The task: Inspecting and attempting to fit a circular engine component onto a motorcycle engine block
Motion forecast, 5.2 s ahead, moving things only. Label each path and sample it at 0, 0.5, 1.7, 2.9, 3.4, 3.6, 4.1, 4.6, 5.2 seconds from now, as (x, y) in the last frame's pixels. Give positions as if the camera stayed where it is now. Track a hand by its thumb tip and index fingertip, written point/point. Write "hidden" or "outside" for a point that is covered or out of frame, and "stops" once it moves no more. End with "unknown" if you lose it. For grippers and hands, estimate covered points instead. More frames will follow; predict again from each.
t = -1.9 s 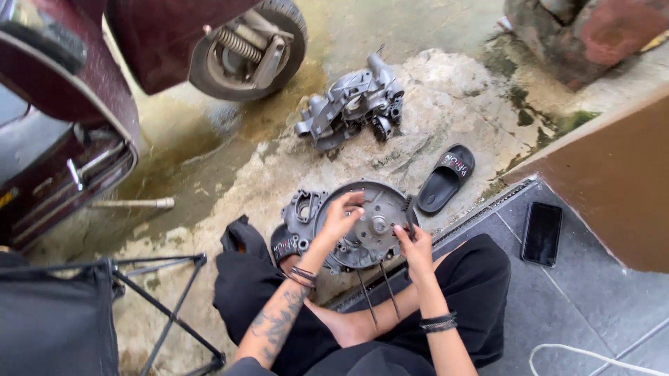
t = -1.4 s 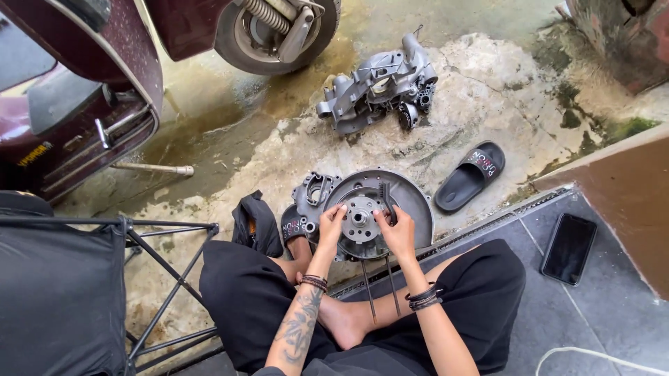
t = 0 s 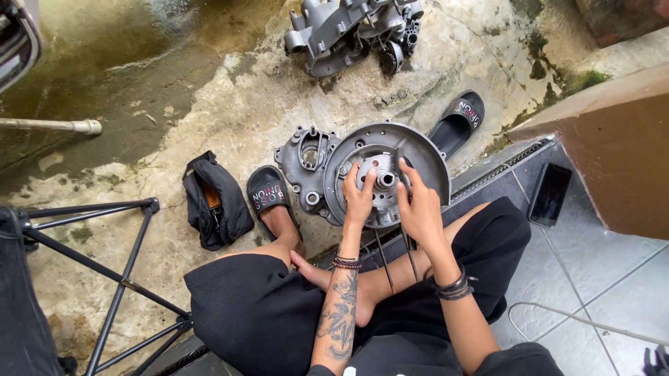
black-handled wire brush: (402, 180) (410, 184) (405, 190) (442, 192) (420, 193) (424, 191) (437, 207) (432, 193) (432, 196)
left hand: (373, 173)/(358, 164) (374, 170)/(368, 161) (371, 170)/(369, 161) (369, 178)/(361, 151) (368, 177)/(370, 158) (367, 176)/(369, 158) (369, 176)/(356, 157) (374, 182)/(368, 164) (365, 176)/(366, 162)
right hand: (401, 186)/(398, 163) (409, 197)/(403, 173) (402, 198)/(395, 171) (420, 198)/(425, 194) (401, 194)/(410, 194) (407, 193)/(416, 191) (416, 194)/(425, 199) (414, 177)/(412, 177) (413, 185)/(408, 180)

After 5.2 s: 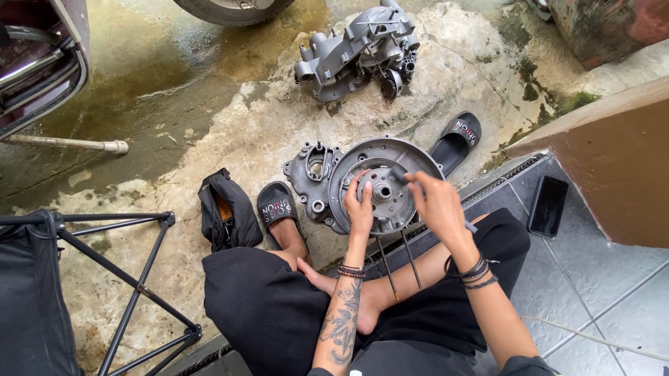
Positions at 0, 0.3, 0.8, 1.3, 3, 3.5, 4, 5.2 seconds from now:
black-handled wire brush: (429, 197) (431, 200) (426, 198) (413, 194) (387, 183) (385, 175) (392, 184) (413, 168)
left hand: (367, 182)/(368, 170) (375, 191)/(370, 171) (373, 185)/(368, 177) (374, 186)/(368, 178) outside unknown
right hand: (410, 188)/(406, 183) (414, 190)/(409, 183) (407, 188)/(401, 184) (399, 190)/(394, 188) (376, 193)/(391, 189) (372, 193)/(388, 187) (381, 193)/(391, 185) (395, 174)/(393, 174)

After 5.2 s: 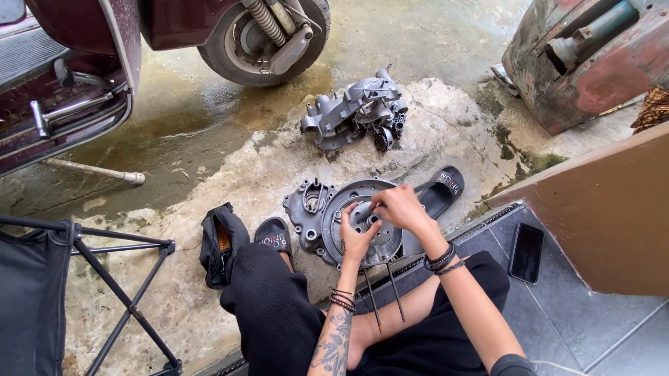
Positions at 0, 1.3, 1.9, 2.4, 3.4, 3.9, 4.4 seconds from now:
black-handled wire brush: (395, 203) (397, 200) (405, 233) (400, 237) (400, 264) stops
right hand: (378, 208)/(377, 208) (376, 209)/(375, 208) (398, 229)/(389, 211) (398, 228)/(391, 210) (388, 244)/(385, 228) stops

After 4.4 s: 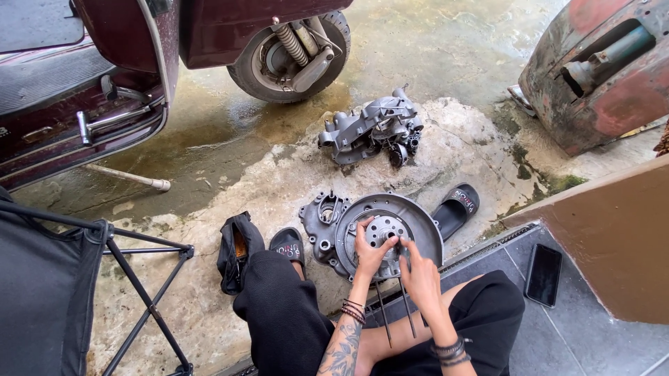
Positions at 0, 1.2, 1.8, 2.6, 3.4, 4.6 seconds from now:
black-handled wire brush: (412, 280) (403, 283) (407, 271) (405, 287) (410, 278) (411, 250)
left hand: (396, 238)/(372, 219) (393, 236)/(372, 220) (394, 237)/(370, 218) (393, 236)/(371, 219) (395, 238)/(370, 219) (375, 228)/(370, 220)

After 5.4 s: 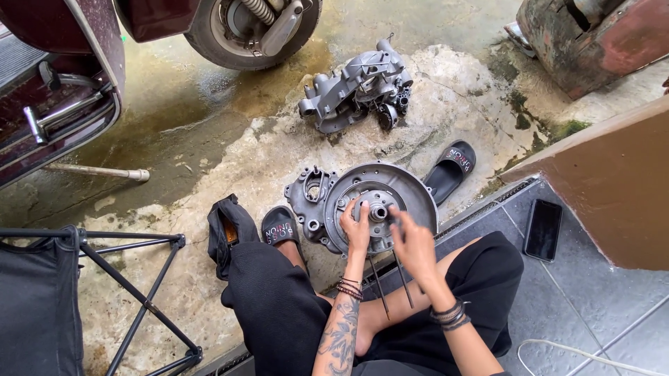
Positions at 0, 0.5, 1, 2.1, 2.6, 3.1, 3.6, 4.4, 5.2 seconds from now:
black-handled wire brush: (401, 232) (399, 229) (402, 219) (421, 206) (422, 207) (418, 211) (419, 213) (425, 208) (410, 169)
right hand: (396, 226)/(393, 207) (392, 225)/(388, 206) (393, 216)/(385, 200) (397, 205)/(391, 199) (398, 203)/(392, 197) (394, 204)/(388, 199) (397, 206)/(391, 199) (401, 202)/(397, 196) (379, 189)/(382, 187)

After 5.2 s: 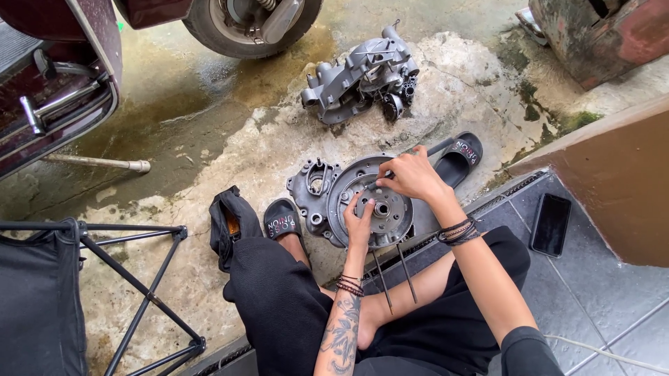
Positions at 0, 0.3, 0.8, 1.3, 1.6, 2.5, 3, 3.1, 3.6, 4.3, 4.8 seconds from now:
black-handled wire brush: (414, 162) (418, 165) (412, 167) (417, 166) (412, 169) (405, 162) (422, 175) (422, 183) (431, 234) (416, 227) (436, 231)
left hand: (372, 200)/(365, 191) (368, 200)/(364, 191) (371, 202)/(366, 199) (371, 205)/(362, 200) (372, 204)/(358, 200) (371, 203)/(356, 199) (369, 202)/(365, 201) (370, 202)/(365, 200) (367, 203)/(361, 197) (361, 193)/(368, 207) (357, 196)/(352, 180)
right hand: (381, 182)/(384, 180) (378, 186)/(387, 177) (374, 189)/(386, 181) (379, 186)/(389, 177) (381, 189)/(390, 180) (364, 189)/(377, 179) (385, 182)/(398, 177) (388, 184)/(400, 182) (394, 225)/(400, 225) (387, 222)/(387, 223) (409, 222)/(411, 212)

